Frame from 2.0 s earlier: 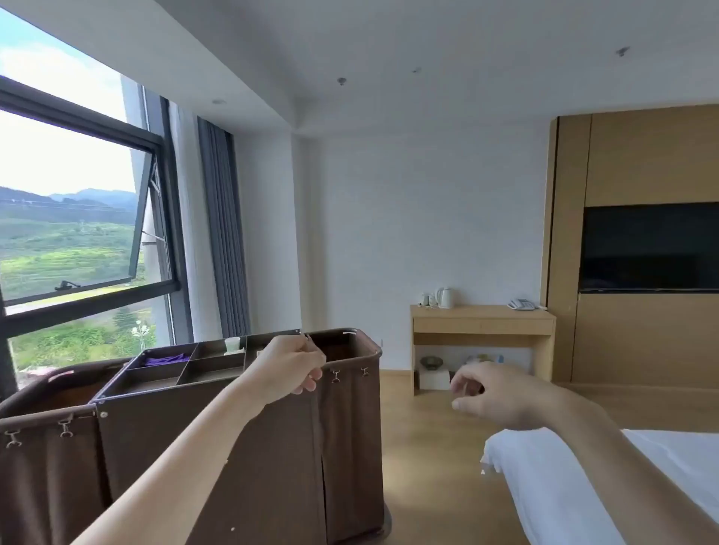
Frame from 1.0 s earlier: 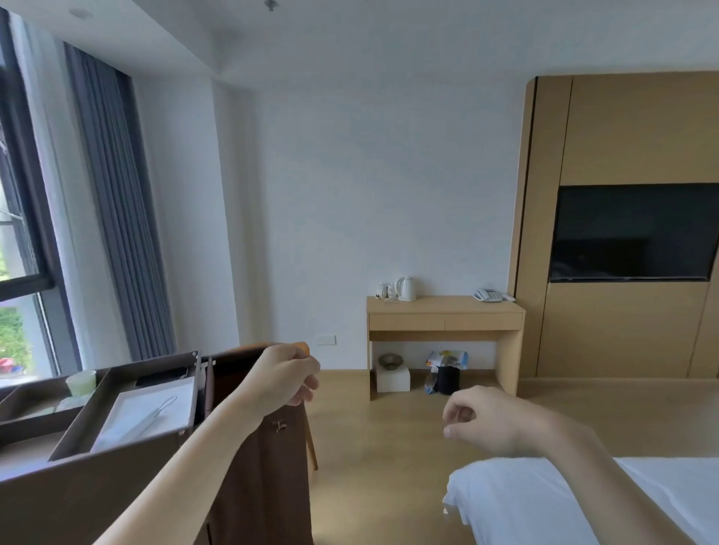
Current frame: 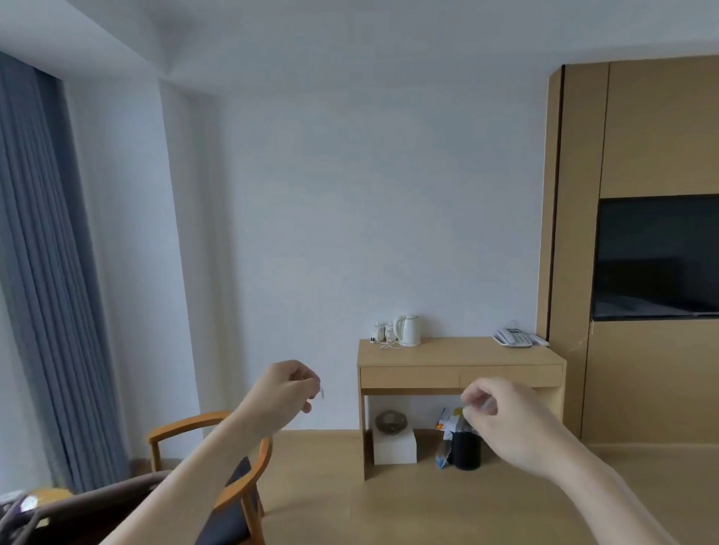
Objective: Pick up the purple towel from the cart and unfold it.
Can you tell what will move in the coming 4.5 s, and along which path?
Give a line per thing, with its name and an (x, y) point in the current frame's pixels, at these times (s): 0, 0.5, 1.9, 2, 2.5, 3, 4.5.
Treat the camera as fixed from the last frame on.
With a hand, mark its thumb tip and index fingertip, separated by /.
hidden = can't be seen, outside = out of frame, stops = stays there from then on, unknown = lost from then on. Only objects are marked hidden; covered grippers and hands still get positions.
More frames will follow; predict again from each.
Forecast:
left hand: (311, 386)/(316, 388) (323, 333)/(326, 334) (199, 297)/(200, 296) (191, 295)/(192, 294) (130, 311)/(130, 311) (7, 370)/(8, 369) outside
right hand: (466, 405)/(461, 406) (413, 345)/(411, 348) (244, 287)/(244, 289) (234, 284)/(235, 286) (183, 298)/(182, 298) (81, 328)/(79, 330) outside

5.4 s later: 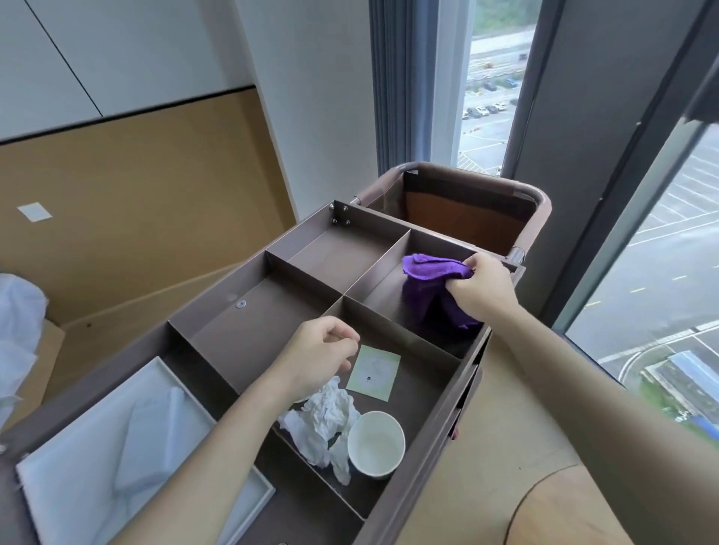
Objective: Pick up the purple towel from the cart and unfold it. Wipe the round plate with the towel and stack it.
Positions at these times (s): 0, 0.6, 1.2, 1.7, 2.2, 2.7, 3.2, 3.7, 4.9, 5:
purple towel: (436, 290) (452, 381) outside outside outside outside outside outside outside outside
left hand: (349, 344)/(356, 343) (433, 394)/(437, 337) outside outside outside outside outside outside outside outside
right hand: (452, 278)/(456, 277) (474, 350)/(467, 340) outside outside outside outside outside outside outside outside

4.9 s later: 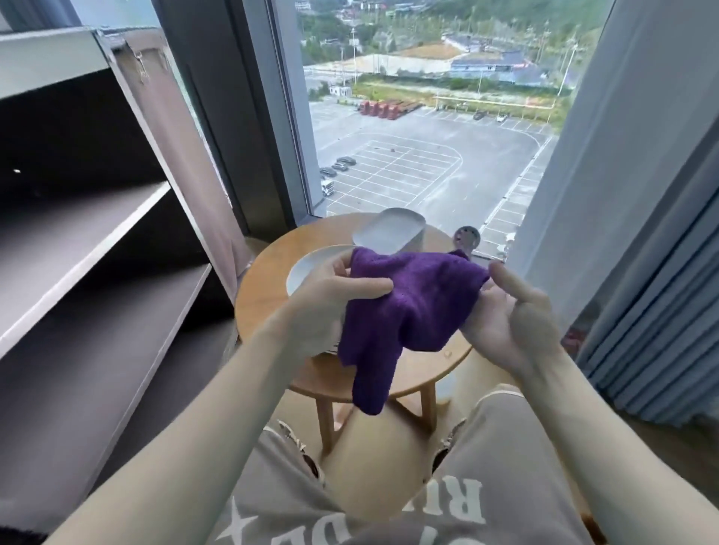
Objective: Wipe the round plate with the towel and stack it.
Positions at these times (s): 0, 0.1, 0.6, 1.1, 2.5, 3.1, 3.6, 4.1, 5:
purple towel: (407, 309) (407, 309) (453, 303) (444, 323) (352, 331) (303, 300) (385, 294) (451, 262) (435, 241)
left hand: (394, 289)/(391, 264) (401, 284)/(397, 266) (452, 298)/(445, 279) (435, 309)/(430, 285) (343, 282)/(354, 285) (276, 279)/(293, 256) (323, 277)/(313, 256) (311, 275)/(317, 270) (350, 252)/(360, 250)
right hand: (482, 264)/(448, 264) (456, 283)/(432, 285) (447, 341)/(463, 288) (465, 328)/(471, 291) (368, 311)/(363, 308) unknown

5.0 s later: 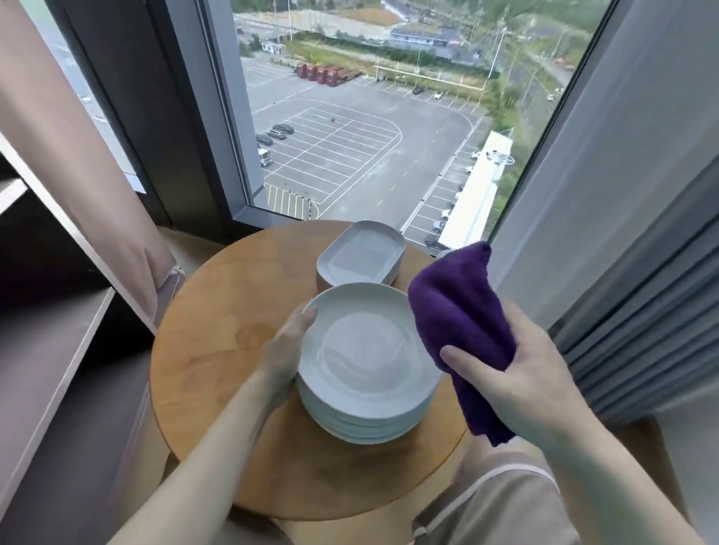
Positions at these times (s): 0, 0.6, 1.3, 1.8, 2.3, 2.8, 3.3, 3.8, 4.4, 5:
purple towel: (463, 326) (355, 316) (382, 359) (369, 319) (352, 355) (382, 338) (362, 321) (346, 359) (383, 339) (377, 333)
left hand: (318, 305)/(331, 297) (311, 334)/(301, 302) (303, 341)/(305, 309) (305, 327)/(305, 301) (294, 320)/(307, 303) (313, 363)/(295, 321) (308, 355)/(290, 317) (307, 358)/(286, 318) (318, 371)/(300, 321) (317, 371)/(299, 320)
right hand: (451, 350)/(460, 289) (333, 343)/(333, 298) (391, 410)/(367, 369) (340, 348)/(338, 303) (336, 391)/(316, 354) (363, 351)/(366, 319) (322, 326)/(323, 282) (329, 383)/(302, 351) (364, 341)/(365, 313) (338, 336)/(335, 299)

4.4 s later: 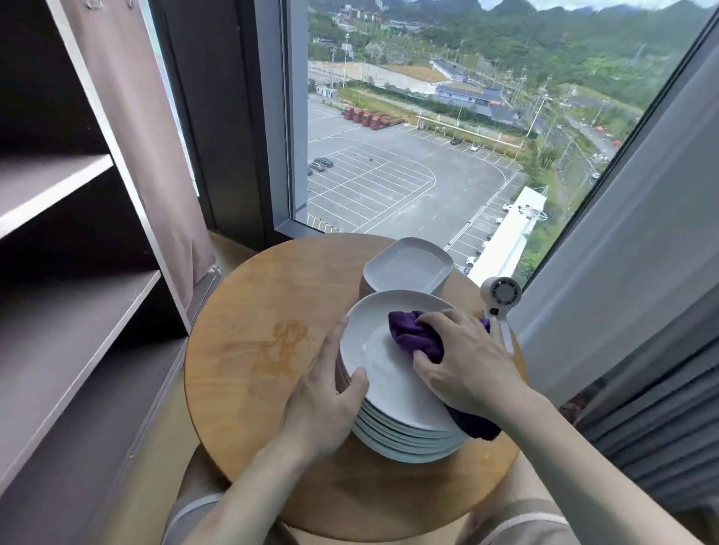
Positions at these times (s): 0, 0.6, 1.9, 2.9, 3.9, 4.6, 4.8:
purple towel: (433, 348) (425, 343) (394, 360) (427, 342) (434, 383) (435, 392) (450, 393)
left hand: (363, 371)/(350, 316) (365, 368)/(349, 315) (376, 380)/(346, 313) (384, 388)/(344, 316) (405, 434)/(377, 349) (394, 424)/(359, 382) (405, 420)/(366, 380)
right hand: (415, 347)/(414, 321) (384, 339)/(383, 303) (366, 348)/(364, 348) (393, 334)/(393, 314) (439, 439)/(420, 378) (441, 431)/(430, 381) (455, 425)/(446, 378)

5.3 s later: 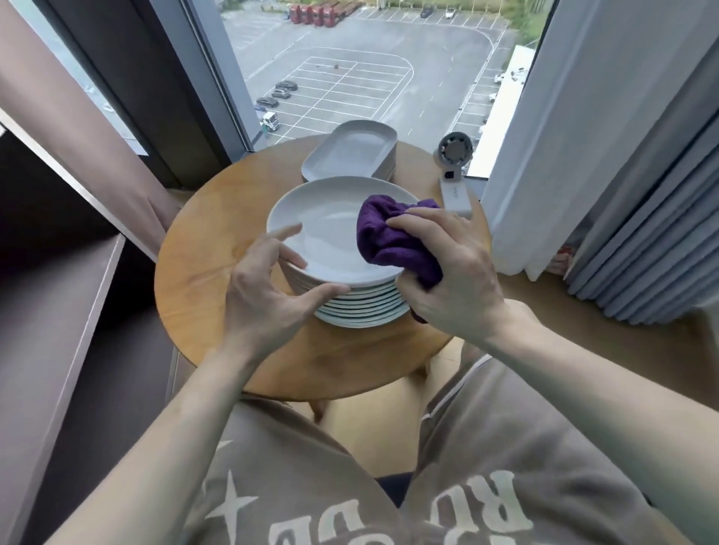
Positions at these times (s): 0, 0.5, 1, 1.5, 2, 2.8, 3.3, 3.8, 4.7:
purple towel: (395, 236) (456, 205) (463, 208) (455, 208) (444, 224) (331, 255) (302, 249) (315, 222) (295, 220)
round white plate: (346, 230) (349, 223) (320, 144) (330, 189) (336, 216) (338, 242) (336, 235) (341, 245) (337, 241)
left hand: (344, 280)/(303, 264) (326, 259)/(293, 256) (242, 166)/(272, 166) (270, 186)/(318, 213) (275, 205)/(332, 228) (261, 256)/(302, 258) (266, 259)/(300, 268) (256, 248)/(299, 269) (282, 252)/(283, 253)
right hand: (408, 263)/(395, 219) (454, 204)/(465, 154) (469, 201)/(476, 160) (454, 208)/(464, 158) (439, 225)/(444, 173) (351, 288)/(315, 262) (267, 242)/(251, 239) (268, 187)/(263, 180) (263, 236)/(258, 196)

